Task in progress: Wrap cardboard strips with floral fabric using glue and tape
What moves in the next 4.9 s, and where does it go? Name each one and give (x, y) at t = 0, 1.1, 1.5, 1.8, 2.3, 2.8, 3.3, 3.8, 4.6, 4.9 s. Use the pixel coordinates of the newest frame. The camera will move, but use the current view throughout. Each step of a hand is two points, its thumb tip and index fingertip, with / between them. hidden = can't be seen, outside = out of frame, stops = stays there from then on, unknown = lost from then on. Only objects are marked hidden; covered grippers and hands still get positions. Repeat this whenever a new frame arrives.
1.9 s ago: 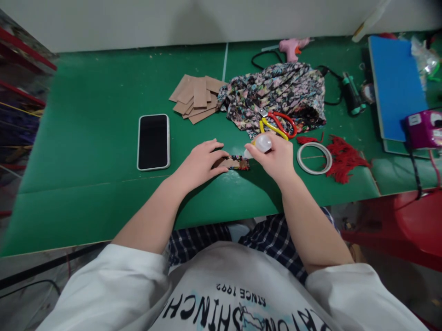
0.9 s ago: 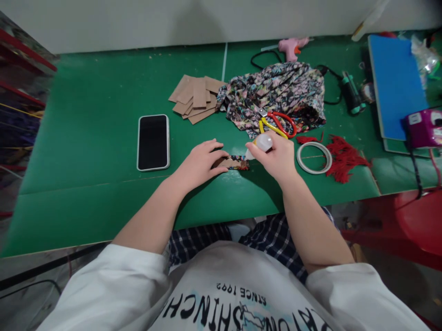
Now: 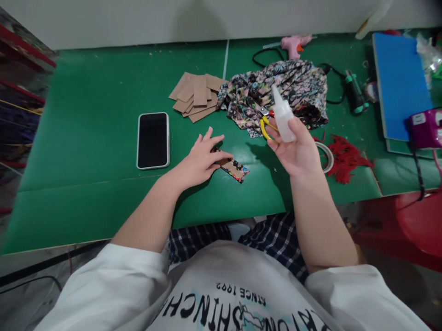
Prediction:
glue bottle with yellow label: (284, 118) (260, 137) (273, 155) (270, 153) (256, 160) (258, 163) (274, 154) (282, 134) (258, 140) (258, 140)
left hand: (220, 163)/(233, 158) (233, 169)/(233, 165) (233, 169)/(233, 167) (227, 178)/(232, 172) (227, 179)/(236, 172) (226, 179)/(235, 173) (226, 179)/(234, 172) (223, 174)/(232, 171) (222, 173)/(227, 170) (221, 172)/(227, 170)
right hand: (288, 121)/(273, 115) (256, 145)/(260, 132) (263, 165)/(271, 149) (259, 157)/(265, 154) (242, 166)/(250, 162) (243, 171)/(251, 165) (265, 157)/(269, 149) (274, 143)/(277, 125) (263, 154)/(270, 144) (253, 173)/(252, 170)

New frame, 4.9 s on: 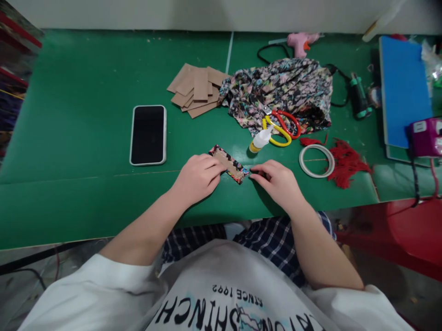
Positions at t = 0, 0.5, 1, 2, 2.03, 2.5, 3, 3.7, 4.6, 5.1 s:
cardboard strip wrapped in floral fabric: (229, 164) (228, 165) (227, 169) (227, 172) (228, 171) (230, 151) (234, 155) (234, 152) (241, 159) (245, 160)
left hand: (220, 172)/(226, 170) (220, 172)/(226, 171) (205, 174)/(207, 160) (227, 167)/(228, 163) (227, 167)/(227, 163) (224, 147)/(221, 143) (231, 153)/(227, 147) (232, 155)/(228, 142) (233, 165)/(229, 171) (234, 165)/(230, 170)
right hand: (253, 174)/(252, 171) (250, 177)/(249, 179) (246, 170)/(244, 167) (243, 174)/(242, 171) (245, 172)/(244, 170) (249, 166)/(243, 158) (245, 179)/(252, 167) (247, 181)/(249, 169) (245, 180)/(250, 181) (245, 180)/(250, 182)

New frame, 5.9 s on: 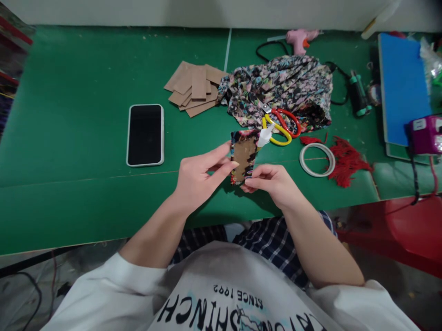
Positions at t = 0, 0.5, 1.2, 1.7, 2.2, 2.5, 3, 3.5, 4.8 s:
cardboard strip wrapped in floral fabric: (244, 157) (252, 144) (252, 142) (250, 145) (249, 145) (251, 145) (255, 143) (258, 144) (265, 144)
left hand: (234, 165)/(231, 144) (236, 177)/(240, 175) (241, 182)/(228, 167) (241, 179)/(229, 162) (238, 176)/(227, 159) (239, 176)/(230, 159) (242, 178)/(230, 159) (241, 172)/(228, 159) (245, 175)/(231, 160)
right hand: (245, 182)/(250, 183) (257, 174)/(261, 179) (252, 179)/(257, 181) (249, 179)/(255, 183) (241, 184)/(246, 179) (240, 182)/(247, 178) (245, 177)/(257, 179) stops

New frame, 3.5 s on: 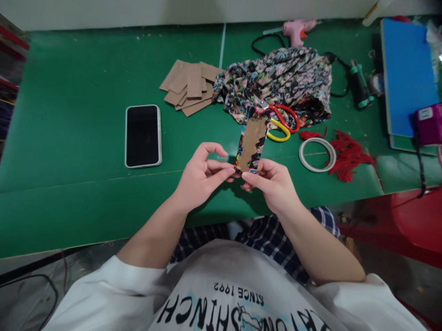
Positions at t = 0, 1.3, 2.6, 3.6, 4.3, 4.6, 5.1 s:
cardboard strip wrapped in floral fabric: (253, 141) (260, 140) (278, 161) (232, 120) (246, 128) (247, 132) (248, 135)
glue bottle with yellow label: (262, 133) (262, 133) (262, 133) (258, 137) (275, 173) (268, 175) (255, 185)
left hand: (236, 170)/(223, 157) (241, 173)/(227, 158) (238, 179)/(241, 171) (220, 158)/(206, 140) (223, 163)/(215, 147) (224, 164)/(217, 148) (223, 165)/(221, 150)
right hand: (242, 175)/(256, 178) (241, 175)/(253, 177) (240, 180)/(242, 165) (246, 150)/(258, 136) (270, 185)/(273, 159) (265, 184)/(265, 163) (255, 194)/(255, 170)

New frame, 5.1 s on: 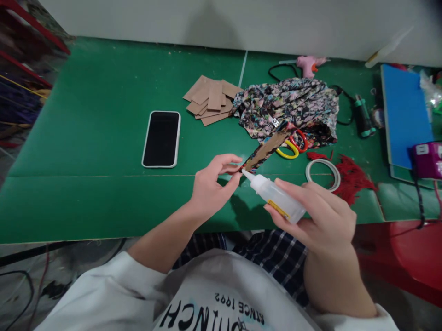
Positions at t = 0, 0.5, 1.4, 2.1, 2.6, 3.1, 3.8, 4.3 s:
cardboard strip wrapped in floral fabric: (267, 151) (265, 151) (262, 146) (265, 147) (257, 140) (255, 139) (264, 139) (266, 145)
glue bottle with yellow label: (277, 198) (274, 200) (283, 200) (278, 198) (356, 156) (273, 160) (280, 153) (280, 153)
left hand: (239, 175)/(239, 161) (239, 174)/(239, 161) (239, 173)/(236, 160) (240, 174)/(237, 160) (241, 169)/(231, 155) (241, 169)/(233, 152) (243, 174)/(237, 156) (249, 179)/(245, 163)
right hand: (270, 206)/(274, 183) (265, 208)/(272, 185) (271, 207)/(283, 187) (268, 206)/(278, 185) (373, 177)/(354, 158) (263, 165)/(268, 154) (274, 178)/(275, 174) (255, 181)/(258, 180)

